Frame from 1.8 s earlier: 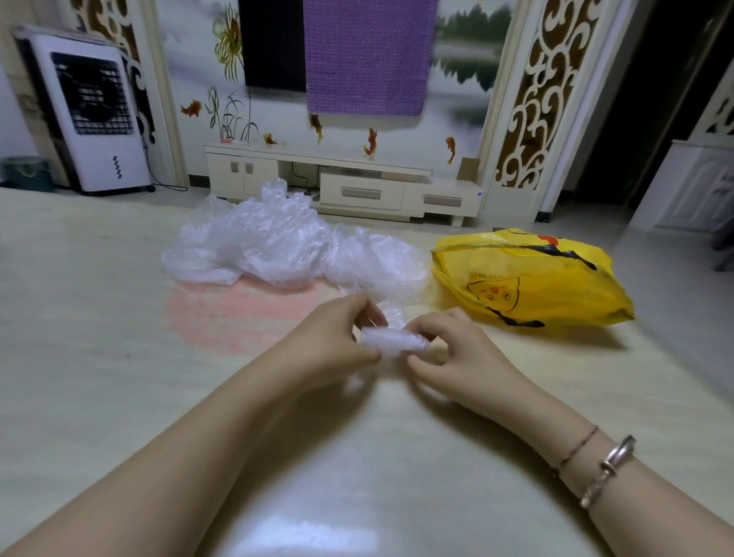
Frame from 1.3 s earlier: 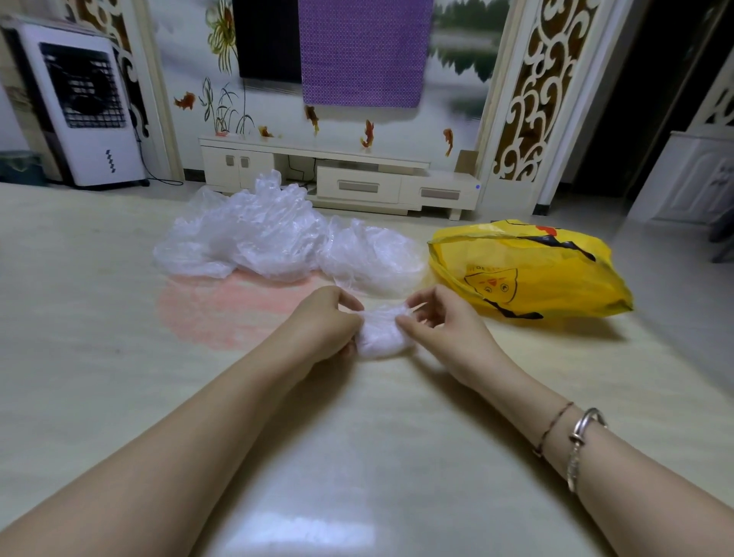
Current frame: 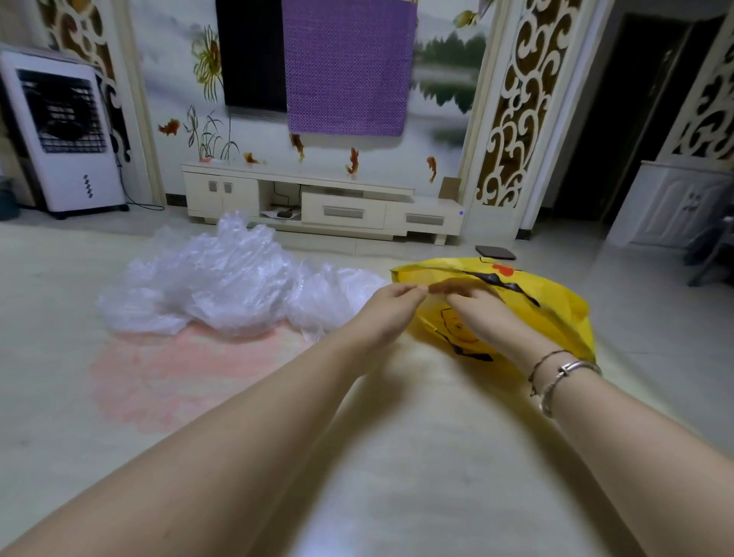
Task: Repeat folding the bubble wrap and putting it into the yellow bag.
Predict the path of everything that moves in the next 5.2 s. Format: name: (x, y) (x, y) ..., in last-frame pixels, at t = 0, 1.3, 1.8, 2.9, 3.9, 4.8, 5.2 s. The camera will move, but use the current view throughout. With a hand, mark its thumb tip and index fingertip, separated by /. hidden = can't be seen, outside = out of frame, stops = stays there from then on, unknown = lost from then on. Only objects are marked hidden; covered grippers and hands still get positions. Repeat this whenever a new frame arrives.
yellow cartoon bag: (505, 308) (505, 328) stops
clear plastic wrap piece: hidden (347, 309) (350, 319) (368, 363) (386, 445) (367, 459) (361, 415)
left hand: (424, 285)/(425, 287) (286, 335)/(311, 322) (333, 352)/(343, 319) (330, 349)/(318, 340) (355, 458)/(364, 372) (342, 355)/(342, 365) (275, 370)/(260, 371)
right hand: (448, 294)/(423, 287) (367, 313)/(360, 300) (375, 318)/(361, 311) (416, 338)/(409, 336) (425, 458)/(396, 391) (368, 387)/(392, 328) (411, 374)/(417, 369)

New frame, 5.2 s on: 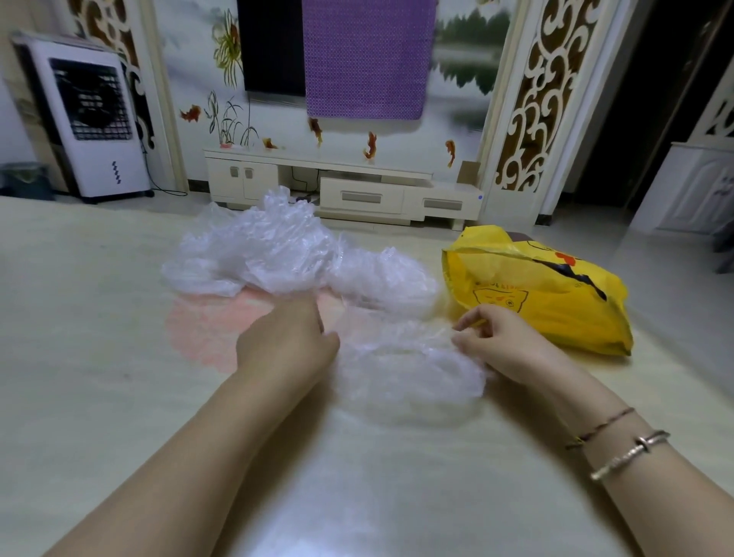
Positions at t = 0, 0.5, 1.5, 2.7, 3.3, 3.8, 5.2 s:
clear plastic wrap piece: (405, 368) (407, 378) (413, 358) (421, 340) (383, 369) (380, 386) (388, 363)
left hand: (329, 326)/(315, 326) (381, 390)/(378, 324) (368, 361)/(379, 346) (398, 290)/(389, 283) (373, 328)/(366, 303) (359, 403)/(392, 382) (373, 353)/(362, 334)
right hand: (449, 333)/(453, 330) (429, 392)/(430, 331) (456, 368)/(448, 354) (452, 317)/(474, 325) (426, 373)/(417, 304) (421, 403)/(383, 384) (405, 396)/(388, 367)

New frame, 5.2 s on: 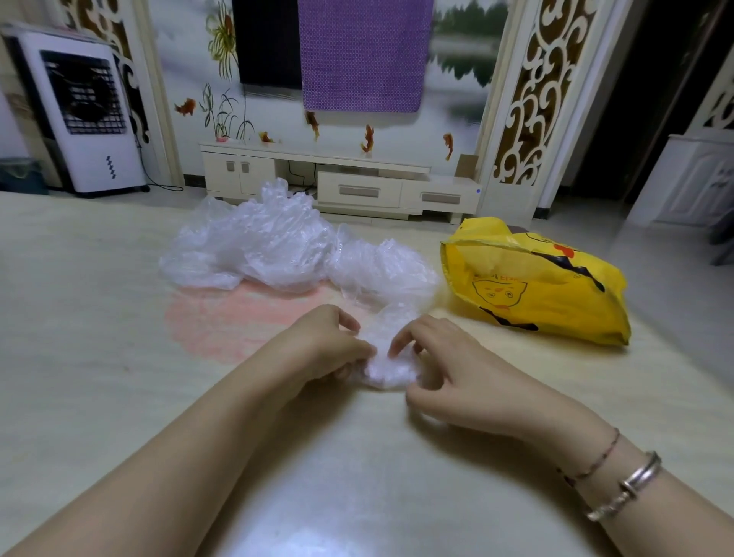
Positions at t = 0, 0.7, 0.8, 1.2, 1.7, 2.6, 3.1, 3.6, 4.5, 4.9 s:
clear plastic wrap piece: (389, 354) (397, 340) (395, 343) (387, 349) (460, 298) hidden hidden hidden hidden hidden
clear plastic wrap piece: hidden hidden hidden hidden hidden (395, 276) (387, 274) (386, 280) (422, 290) (400, 327)
left hand: (373, 344)/(361, 325) (382, 346)/(387, 346) (379, 338)/(379, 353) (363, 334)/(365, 350) (367, 295)/(374, 301) (349, 286)/(362, 292) (341, 285)/(351, 295) (374, 298)/(391, 297) (375, 309)/(376, 284) (414, 307)/(398, 309)
right hand: (406, 386)/(389, 357) (412, 336)/(416, 329) (407, 330)/(416, 326) (395, 336)/(398, 323) (480, 316)/(481, 307) (473, 288)/(459, 285) (408, 271)/(403, 274) (431, 326)/(413, 332) (471, 276)/(480, 266) (425, 291)/(428, 281)

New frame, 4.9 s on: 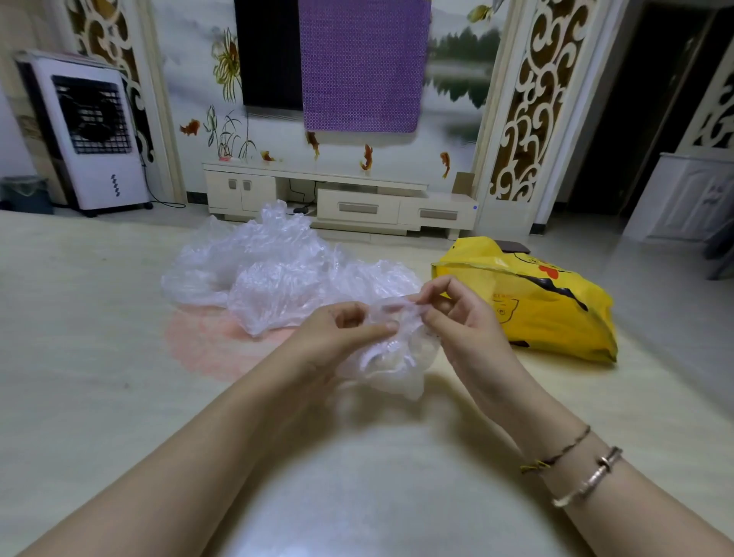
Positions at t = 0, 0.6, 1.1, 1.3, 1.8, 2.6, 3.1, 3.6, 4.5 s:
clear plastic wrap piece: (391, 345) (403, 326) (412, 349) (403, 357) (400, 367) (400, 364) (401, 343) (398, 344) (392, 356)
left hand: (405, 326)/(391, 326) (357, 286)/(337, 307) (366, 323)/(367, 324) (342, 316)/(338, 320) (379, 345)/(398, 332) (403, 406)/(389, 359) (358, 340)/(362, 347) (385, 329)/(357, 345) (344, 327)/(342, 309)
right hand: (416, 310)/(418, 301) (465, 295)/(461, 302) (455, 291)/(457, 299) (449, 318)/(459, 322) (421, 345)/(405, 315) (442, 372)/(419, 347) (439, 330)/(446, 354) (430, 339)/(432, 365) (431, 343)/(444, 348)

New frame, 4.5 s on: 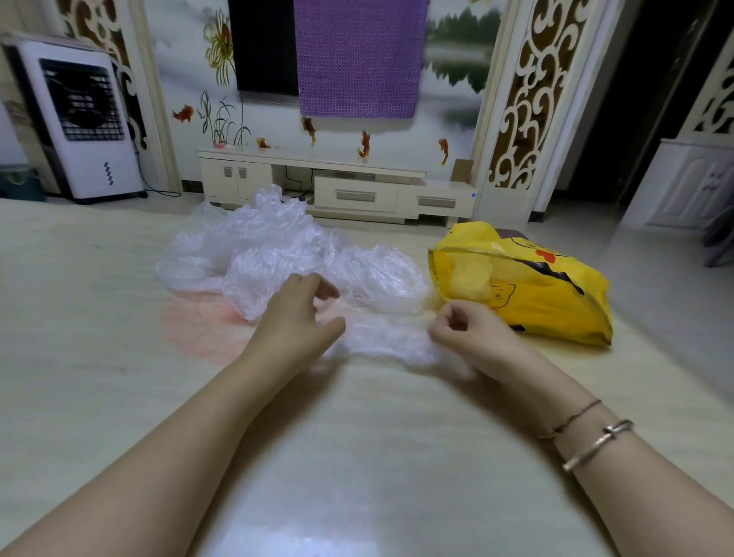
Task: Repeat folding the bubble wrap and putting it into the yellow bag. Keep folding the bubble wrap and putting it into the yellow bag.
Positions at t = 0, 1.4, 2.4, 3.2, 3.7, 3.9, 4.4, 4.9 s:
clear plastic wrap piece: (388, 340) (395, 343) (375, 356) (384, 340) (385, 336) (385, 334) (376, 347) (446, 303)
left hand: (340, 312)/(338, 294) (391, 273)/(380, 281) (355, 318)/(371, 308) (367, 345)/(359, 317) (390, 347)/(370, 304) (384, 364)/(376, 335) (346, 334)/(355, 341) (347, 306)/(355, 301)
right hand: (427, 326)/(440, 332) (433, 324)/(448, 314) (407, 371)/(389, 365) (412, 341)/(387, 331) (402, 352)/(385, 340) (402, 343)/(401, 326) (383, 329)/(394, 325) (469, 313)/(467, 298)

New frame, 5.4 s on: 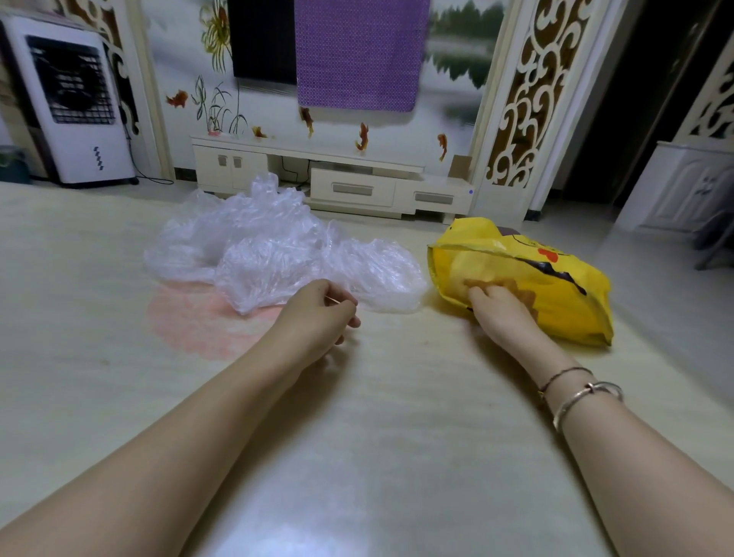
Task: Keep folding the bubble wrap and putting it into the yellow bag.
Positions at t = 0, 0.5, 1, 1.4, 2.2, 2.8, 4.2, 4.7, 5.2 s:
clear plastic wrap piece: (384, 274) (384, 274) (369, 268) (361, 264) (371, 292) (386, 309) (383, 317) (396, 349) (383, 350)
left hand: (348, 299)/(357, 297) (315, 285)/(326, 281) (314, 295)/(328, 281) (316, 278)/(335, 276) (327, 278)/(305, 242) (383, 290)/(371, 271) (346, 260)/(346, 263) (359, 306)/(331, 299) (350, 303)/(345, 262)
right hand: (473, 287)/(467, 289) (430, 294)/(414, 279) (365, 276)/(349, 289) (383, 256)/(355, 241) (436, 272)/(421, 259) (394, 278)/(406, 275) (427, 284)/(416, 308) (438, 319)/(450, 310) (398, 354)/(394, 308)

